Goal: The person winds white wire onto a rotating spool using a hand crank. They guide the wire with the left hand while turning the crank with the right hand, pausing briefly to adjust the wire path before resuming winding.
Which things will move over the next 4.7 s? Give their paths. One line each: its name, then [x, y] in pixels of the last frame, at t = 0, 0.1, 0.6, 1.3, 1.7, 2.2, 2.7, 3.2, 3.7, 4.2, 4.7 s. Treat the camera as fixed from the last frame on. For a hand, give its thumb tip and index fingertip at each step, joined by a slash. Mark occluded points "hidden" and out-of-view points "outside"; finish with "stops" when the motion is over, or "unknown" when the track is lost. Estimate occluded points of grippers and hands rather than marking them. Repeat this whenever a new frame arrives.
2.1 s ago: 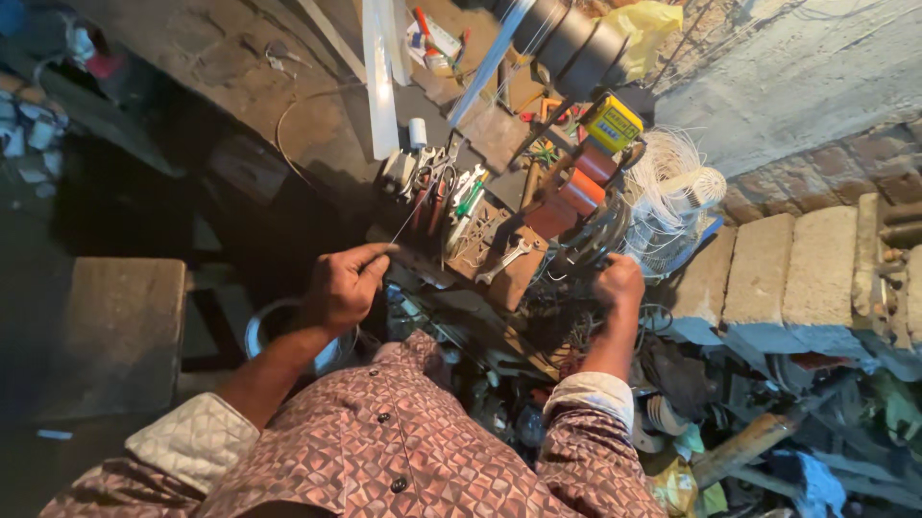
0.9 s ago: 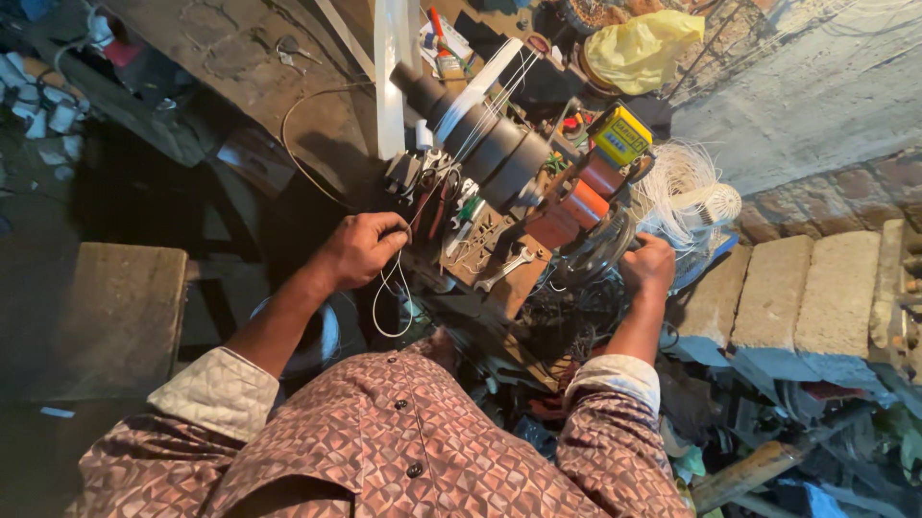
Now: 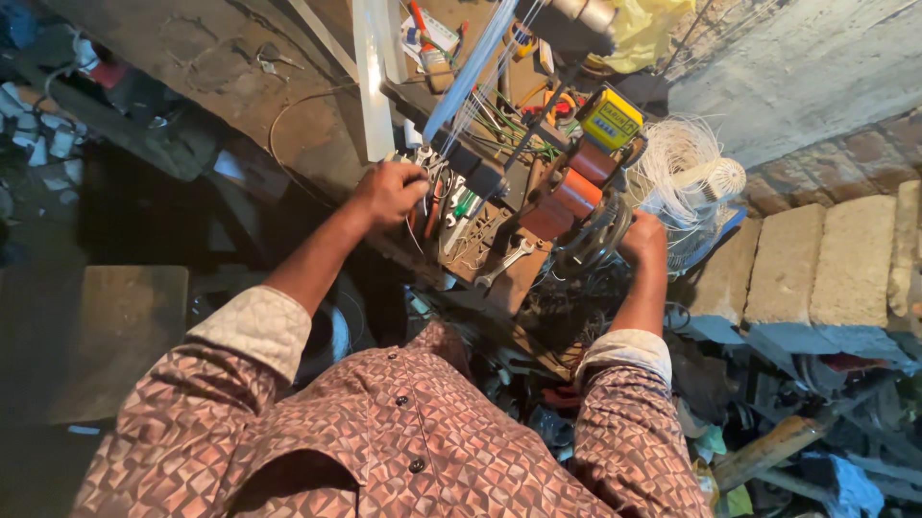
stepped winding spool: [507, 79] [497, 82] [499, 95] [499, 95] [499, 95] [499, 95] [499, 95] [504, 80] [514, 83] [490, 103] [498, 85]
white wire: [447, 148] [449, 142] [465, 105] [456, 117] [454, 129] [461, 115] [442, 161] [403, 217] [389, 234] [396, 235] [408, 222]
left hand: [428, 184]/[429, 186] [434, 170]/[432, 172] [461, 123]/[459, 126] [450, 134]/[448, 133] [451, 139]/[452, 143] [462, 143]/[451, 136] [407, 191]/[406, 191] [358, 289]/[368, 280] [333, 325]/[348, 317] [349, 312]/[362, 305] [363, 290]/[372, 281]
right hand: [607, 220]/[620, 216] [616, 232]/[639, 211] [462, 191]/[465, 176] [450, 171]/[461, 168] [462, 158]/[445, 163] [449, 160]/[429, 158] [425, 282]/[424, 266] [594, 275]/[624, 242] [614, 231]/[626, 224] [603, 215]/[611, 219] [574, 261]/[593, 265]

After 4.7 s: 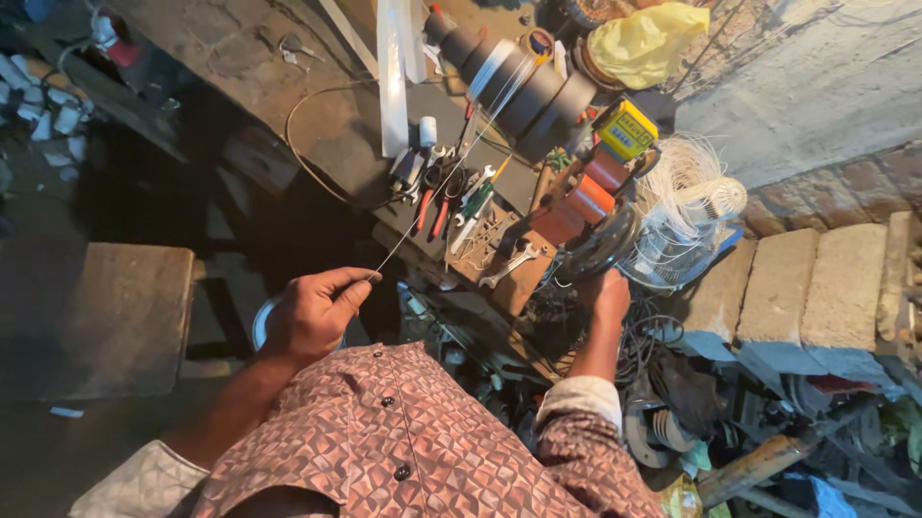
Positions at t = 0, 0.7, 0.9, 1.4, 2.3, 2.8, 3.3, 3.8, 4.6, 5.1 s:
stepped winding spool: [516, 86] [489, 99] [508, 72] [520, 61] [520, 64] [496, 89] [523, 73] [516, 73] [525, 65] [504, 79]
white wire: [415, 220] [423, 208] [421, 207] [426, 202] [424, 205] [424, 207] [423, 208] [425, 207] [426, 204] [428, 181]
left hand: [365, 288]/[374, 279] [380, 268]/[388, 257] [379, 266]/[386, 253] [381, 260]/[387, 248] [385, 262]/[389, 249] [388, 259]/[393, 247] [388, 258]/[391, 246] [388, 258]/[391, 246] [390, 258]/[392, 247] [395, 235]/[400, 223]
right hand: [576, 271]/[595, 276] [617, 234]/[633, 237] [618, 222]/[629, 225] [573, 278]/[586, 272] [608, 223]/[617, 224] [591, 278]/[595, 275] [622, 230]/[632, 230] [575, 260]/[586, 260] [619, 230]/[630, 233] [569, 263]/[582, 263]

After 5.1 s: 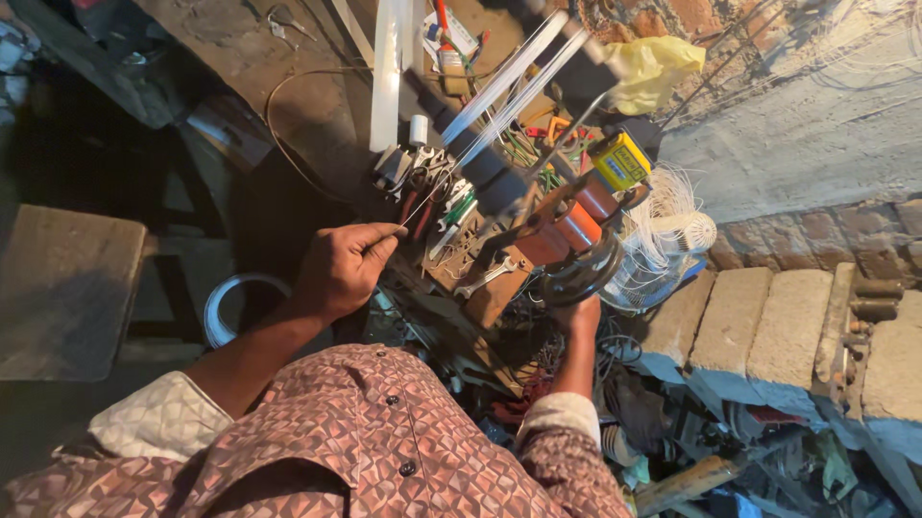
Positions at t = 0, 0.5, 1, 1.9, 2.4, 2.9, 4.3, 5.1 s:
stepped winding spool: [519, 101] [521, 98] [518, 97] [515, 109] [504, 125] [514, 105] [531, 88] [524, 81]
white wire: [434, 191] [433, 200] [429, 204] [433, 201] [429, 207] [459, 164] [397, 230] [357, 239]
left hand: [394, 241]/[400, 228] [394, 250]/[400, 237] [390, 253]/[395, 242] [394, 251]/[399, 240] [393, 255]/[396, 244] [432, 193]/[438, 189] [346, 290]/[350, 282] [296, 303]/[304, 290]
right hand: [551, 280]/[563, 281] [596, 294]/[598, 280] [601, 245]/[599, 248] [602, 294]/[602, 282] [589, 255]/[597, 253] [550, 289]/[562, 283] [552, 291]/[559, 284] [554, 84]/[544, 77]

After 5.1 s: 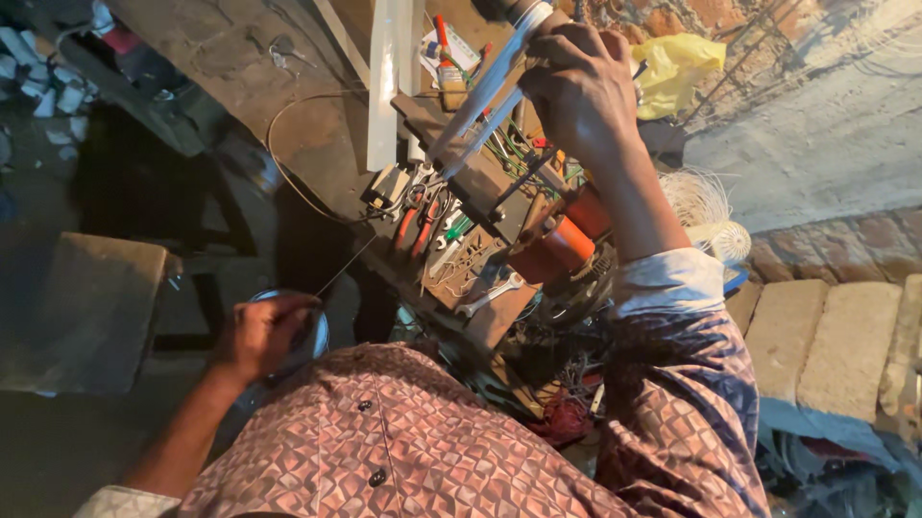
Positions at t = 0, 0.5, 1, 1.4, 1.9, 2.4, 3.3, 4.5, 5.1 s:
stepped winding spool: [504, 94] [500, 89] [506, 84] [515, 89] [512, 89] [511, 90] [489, 123] [501, 107] [487, 122]
white wire: [360, 252] [465, 132] [475, 116] [483, 117] [486, 118] [487, 123] [407, 220] [386, 235] [402, 212]
left hand: [302, 314]/[310, 302] [446, 164]/[437, 153] [468, 108]/[456, 105] [469, 112]/[464, 101] [472, 134]/[471, 143] [463, 134]/[467, 146] [357, 275]/[365, 270] [334, 290]/[340, 286] [357, 258]/[363, 255]
right hand: [536, 95]/[524, 89] [522, 87]/[517, 90] [513, 90]/[506, 92] [507, 97]/[504, 92] [519, 97]/[513, 95] [523, 103]/[512, 98] [613, 326]/[639, 302] [585, 309]/[596, 311] [589, 291]/[619, 259]

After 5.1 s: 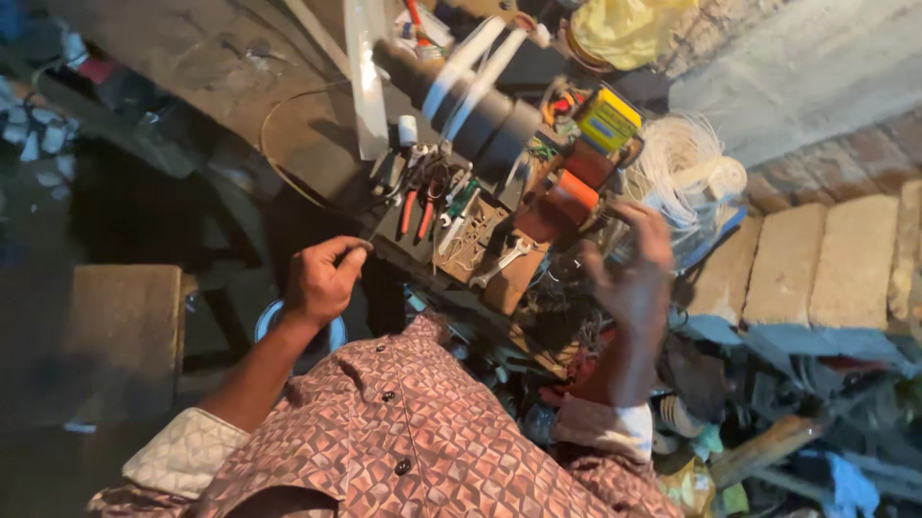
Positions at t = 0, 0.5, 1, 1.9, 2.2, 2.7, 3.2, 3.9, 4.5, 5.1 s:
stepped winding spool: [468, 95] [496, 55] [503, 52] [496, 90] [481, 106] [495, 83] [498, 74] [488, 92] [487, 95] [517, 49]
white wire: [398, 199] [417, 161] [416, 167] [389, 228] [394, 228] [397, 217] [398, 206] [397, 215] [394, 213] [395, 195]
left hand: [361, 250]/[367, 246] [377, 203]/[383, 201] [374, 209]/[379, 205] [347, 292]/[357, 286] [356, 289]/[366, 281] [360, 277]/[370, 268] [362, 263]/[370, 255] [366, 262]/[373, 253] [367, 263]/[373, 254] [366, 241]/[375, 230]
right hand: [591, 247]/[616, 210] [521, 131]/[590, 41] [536, 133]/[611, 45] [627, 240]/[630, 239] [619, 215]/[629, 216] [594, 223]/[602, 228] [567, 273]/[584, 275] [616, 234]/[629, 231] [587, 233]/[591, 235] [599, 269]/[600, 264]

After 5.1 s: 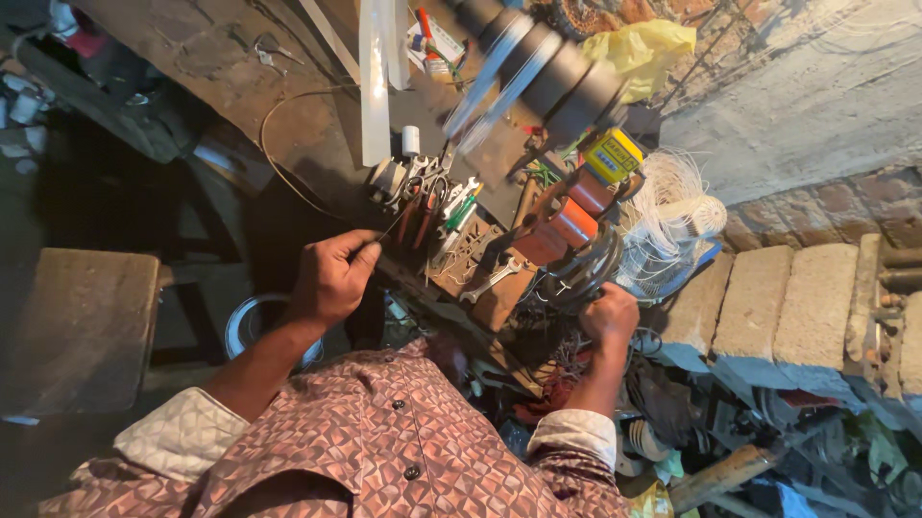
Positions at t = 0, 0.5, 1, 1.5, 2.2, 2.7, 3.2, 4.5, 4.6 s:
stepped winding spool: [530, 75] [484, 131] [482, 136] [489, 125] [502, 103] [491, 115] [488, 118] [514, 96] [490, 111]
left hand: [378, 246]/[387, 236] [380, 264]/[385, 257] [379, 266]/[384, 257] stops
right hand: [589, 292]/[591, 287] [605, 246]/[617, 246] [578, 255]/[584, 254] [593, 293]/[589, 288] [598, 243]/[603, 246] [555, 292]/[568, 288] [603, 280]/[607, 272] [602, 292]/[601, 280] [602, 276]/[609, 271]

